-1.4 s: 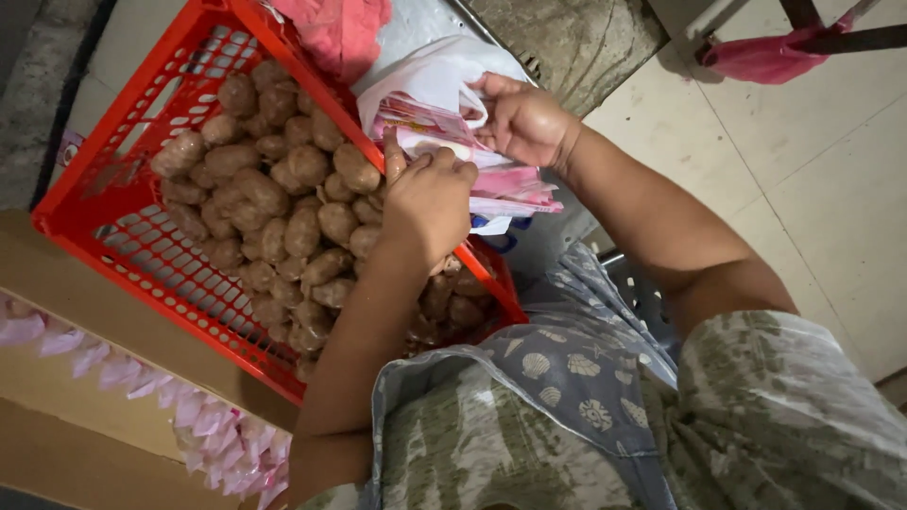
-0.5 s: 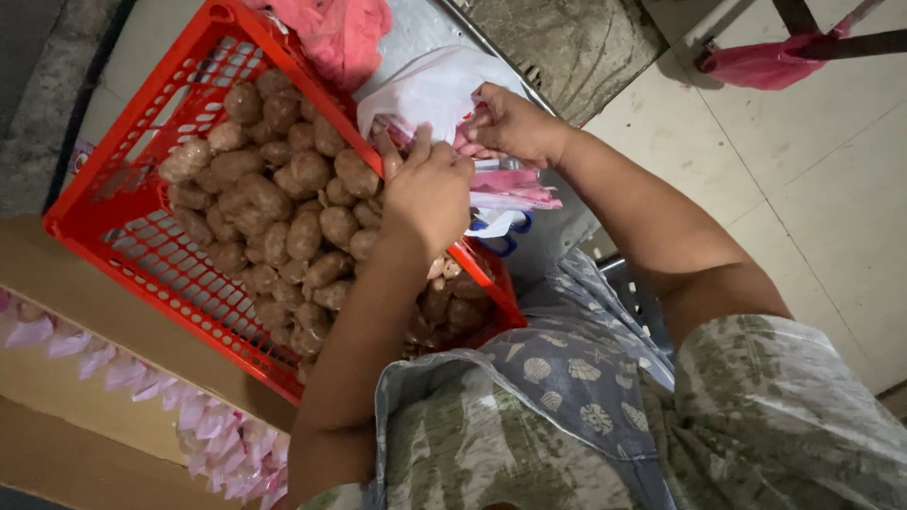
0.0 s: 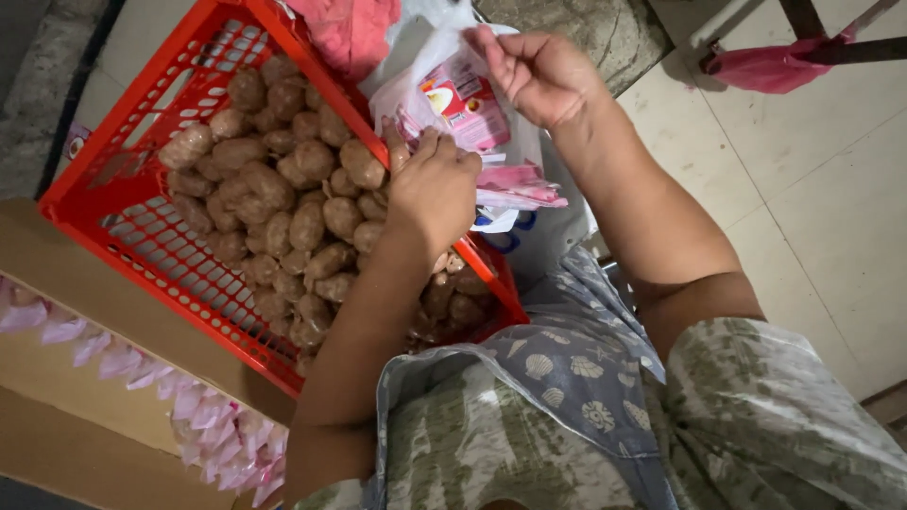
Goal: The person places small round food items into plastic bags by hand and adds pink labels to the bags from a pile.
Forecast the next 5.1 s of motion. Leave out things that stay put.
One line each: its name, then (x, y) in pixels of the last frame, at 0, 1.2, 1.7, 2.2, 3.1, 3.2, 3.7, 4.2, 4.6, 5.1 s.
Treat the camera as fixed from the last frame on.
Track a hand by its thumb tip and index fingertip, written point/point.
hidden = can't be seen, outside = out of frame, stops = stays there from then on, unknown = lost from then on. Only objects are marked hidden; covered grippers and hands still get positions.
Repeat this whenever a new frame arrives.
left hand: (456, 182)/(463, 174) (450, 189)/(470, 170) (453, 190)/(471, 167) (453, 189)/(472, 169) (452, 192)/(471, 169) (449, 191)/(471, 174) (450, 189)/(473, 168) (451, 191)/(490, 139) (451, 195)/(492, 169) (446, 196)/(469, 190)
right hand: (499, 42)/(473, 36) (501, 106)/(505, 116) (498, 94)/(483, 92) (462, 107)/(451, 103) (494, 91)/(480, 79) (504, 98)/(484, 89) (493, 153)/(474, 125) (511, 182)/(492, 125) (512, 156)/(499, 122) (530, 119)/(517, 92)

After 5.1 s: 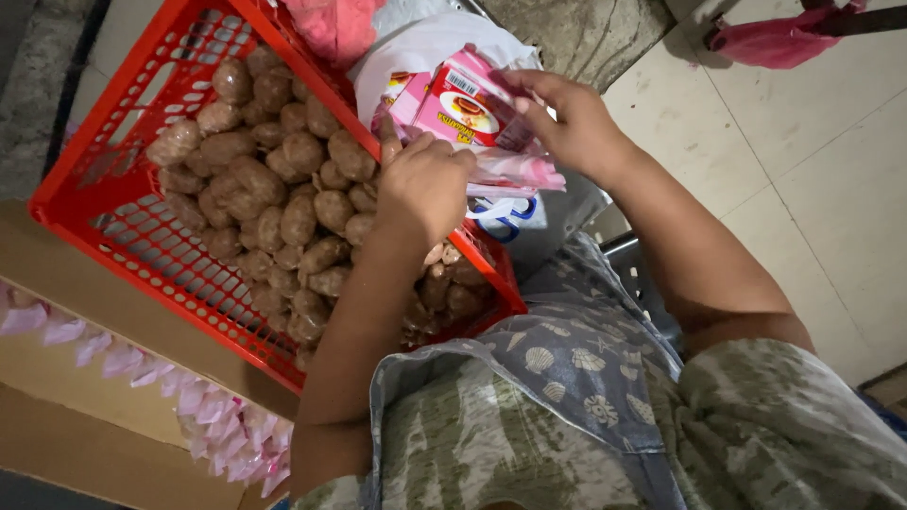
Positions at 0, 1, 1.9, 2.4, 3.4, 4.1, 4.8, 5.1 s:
white plastic bag of labels: (446, 92) (447, 95) (451, 96) (451, 92) (453, 95) (461, 94) (439, 131) (439, 131)
stack of magenta labels: hidden hidden hidden hidden hidden (427, 112) (471, 91) (483, 77)
left hand: (437, 185)/(460, 178) (455, 172)/(472, 160) (443, 194)/(465, 186) (450, 175)/(465, 150) (448, 184)/(466, 153) (445, 183)/(469, 146) (433, 154)/(429, 123) (421, 155)/(413, 136)
right hand: (520, 102)/(506, 74) (520, 129)/(503, 107) (532, 83)/(524, 69) (491, 141)/(482, 122) (538, 146)/(531, 127) (531, 149)/(520, 124) (516, 100)/(511, 99) (535, 91)/(539, 103)

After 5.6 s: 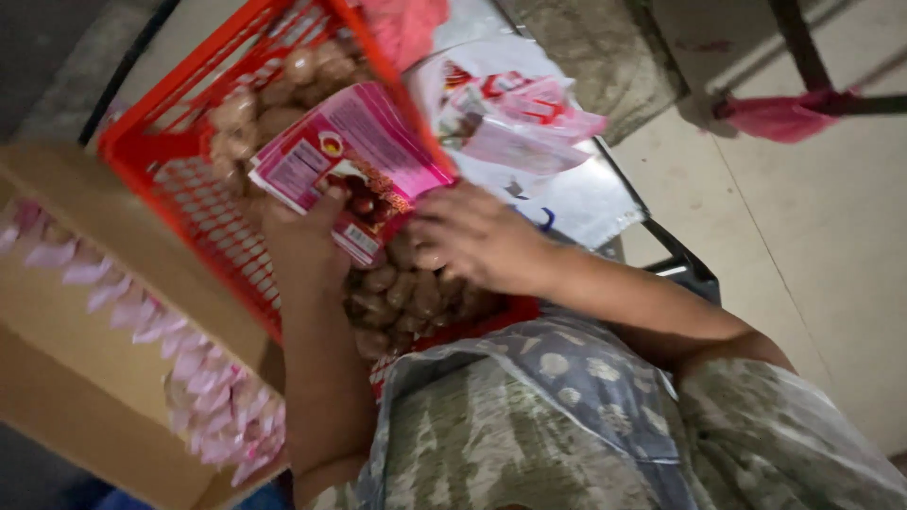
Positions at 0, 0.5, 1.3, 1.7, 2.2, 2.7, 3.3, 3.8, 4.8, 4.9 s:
stack of magenta labels: (351, 170) (217, 183) (258, 187) stops
green and pink label: hidden (476, 119) (476, 119) (476, 119) (476, 119) (478, 96) (475, 111) (477, 126) (477, 139) (478, 140)
left hand: (352, 191)/(329, 177) (182, 195)/(207, 204) (399, 195)/(390, 165) (430, 195)/(426, 169) (470, 182)/(473, 156) (500, 172)/(522, 137) (506, 189)/(559, 150) (499, 195)/(505, 190) (503, 190)/(510, 178) (514, 215)/(510, 192)
right hand: (440, 270)/(411, 225) (528, 160)/(541, 109) (540, 212)/(539, 221) (540, 184)/(542, 179) (511, 167)/(509, 147) (570, 143)/(577, 112) (573, 136)/(575, 122) (561, 149)/(573, 109) (547, 207)/(548, 205) (547, 207)/(549, 195)

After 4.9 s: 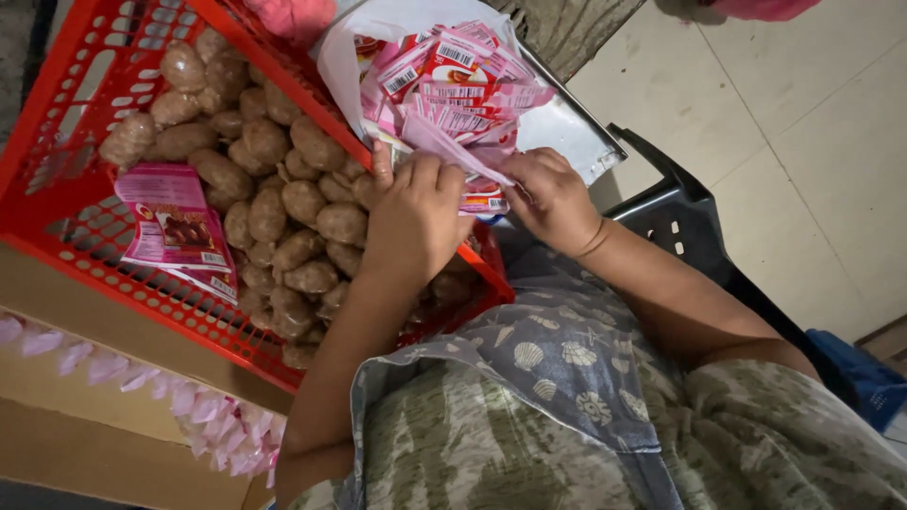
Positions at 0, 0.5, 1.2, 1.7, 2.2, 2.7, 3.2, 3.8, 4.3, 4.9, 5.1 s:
stack of magenta labels: (456, 150) (459, 162) (477, 71) (348, 137) (228, 184) (169, 223) stops
light pink printed label: hidden hidden hidden hidden hidden hidden (469, 198) (480, 187) (485, 165) (522, 95) (529, 93)
green and pink label: (390, 139) (394, 143) hidden hidden (404, 156) stops
left hand: (463, 201)/(451, 180) (477, 227)/(451, 191) (493, 227)/(462, 172) (354, 178)/(325, 157) (228, 221)/(206, 212) (277, 218)/(201, 145) (440, 189)/(438, 192) (455, 184)/(437, 178) (428, 135)/(431, 132) (466, 145)/(448, 121) (449, 135)/(458, 129)
right hand: (499, 183)/(497, 171) (484, 217)/(485, 214) (552, 70)/(568, 52) (399, 278)/(383, 273) (524, 111)/(509, 104) (469, 223)/(451, 204) (497, 198)/(480, 193) (489, 204)/(490, 159) (505, 125)/(501, 120) (568, 63)/(575, 74) (542, 88)/(572, 79)

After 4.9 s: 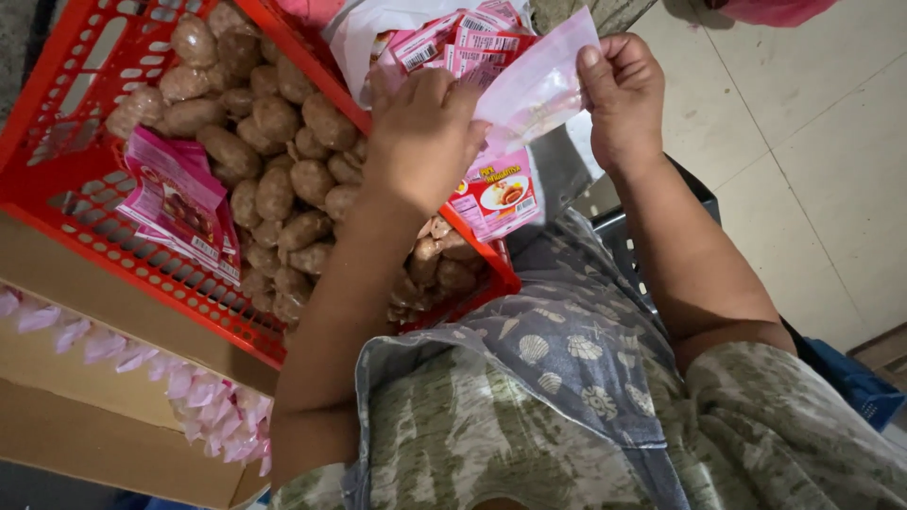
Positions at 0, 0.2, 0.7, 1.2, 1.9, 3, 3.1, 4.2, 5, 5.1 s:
white plastic bag of labels: (432, 54) (432, 54) (432, 54) (432, 54) (432, 54) (441, 49) (442, 47) (442, 61) (460, 66) (457, 66)
light pink printed label: (539, 82) (546, 80) (530, 153) (530, 159) (685, 57) (539, 58) (496, 83) hidden hidden hidden
light pink printed label: (499, 191) (499, 191) (514, 201) (487, 195) (350, 117) hidden hidden hidden hidden hidden
left hand: (480, 130)/(464, 105) (464, 119)/(475, 113) (474, 160)/(470, 179) (460, 184)/(462, 188) (339, 157)/(310, 140) (353, 27)/(354, 2) (341, 14)/(350, 9) outside (363, 1)/outside outside
right hand: (587, 51)/(592, 63) (560, 75)/(591, 67) (564, 123)/(577, 117) (528, 169)/(539, 129) (669, 76)/(680, 61) (570, 29)/(572, 17) (531, 59)/(531, 40) (458, 67)/(451, 43) (555, 58)/(567, 39) (521, 84)/(523, 73)

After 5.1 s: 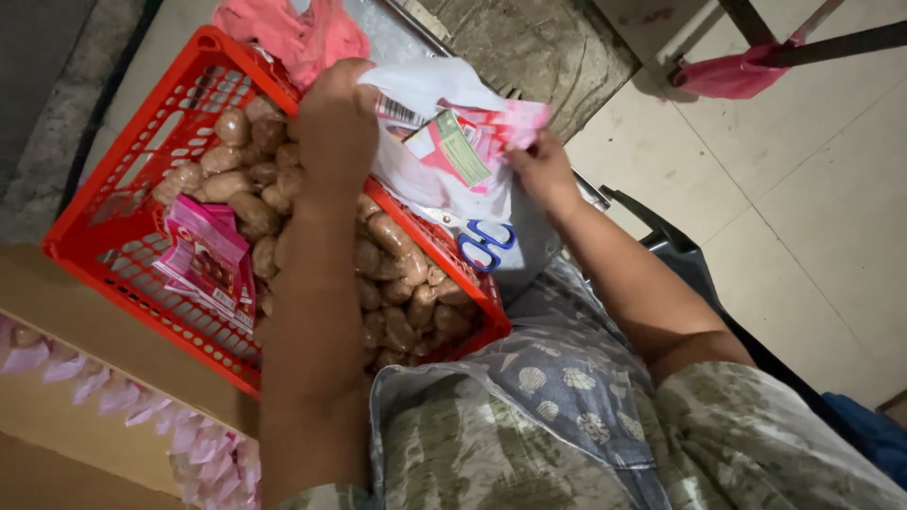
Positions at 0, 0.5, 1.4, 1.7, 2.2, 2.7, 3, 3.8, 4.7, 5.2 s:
white plastic bag of labels: (446, 137) (429, 129) (417, 136) (399, 125) (403, 119) (427, 115) (429, 136) (409, 134) (416, 139) (423, 140)
left hand: (358, 89)/(367, 69) (341, 98)/(343, 50) (412, 142)/(414, 139) (387, 120)/(405, 78) (441, 178)/(426, 86) (438, 144)/(443, 129) (429, 153)/(441, 117) (385, 123)/(400, 97) (408, 133)/(406, 128) (420, 138)/(408, 122)
right hand: (504, 151)/(505, 142) (423, 142)/(433, 147) (474, 133)/(469, 135) (465, 99)/(475, 110) (482, 69)/(471, 79) (471, 110)/(475, 70) (491, 125)/(488, 121) (461, 116)/(464, 104) (466, 131)/(470, 109) (481, 121)/(487, 91)

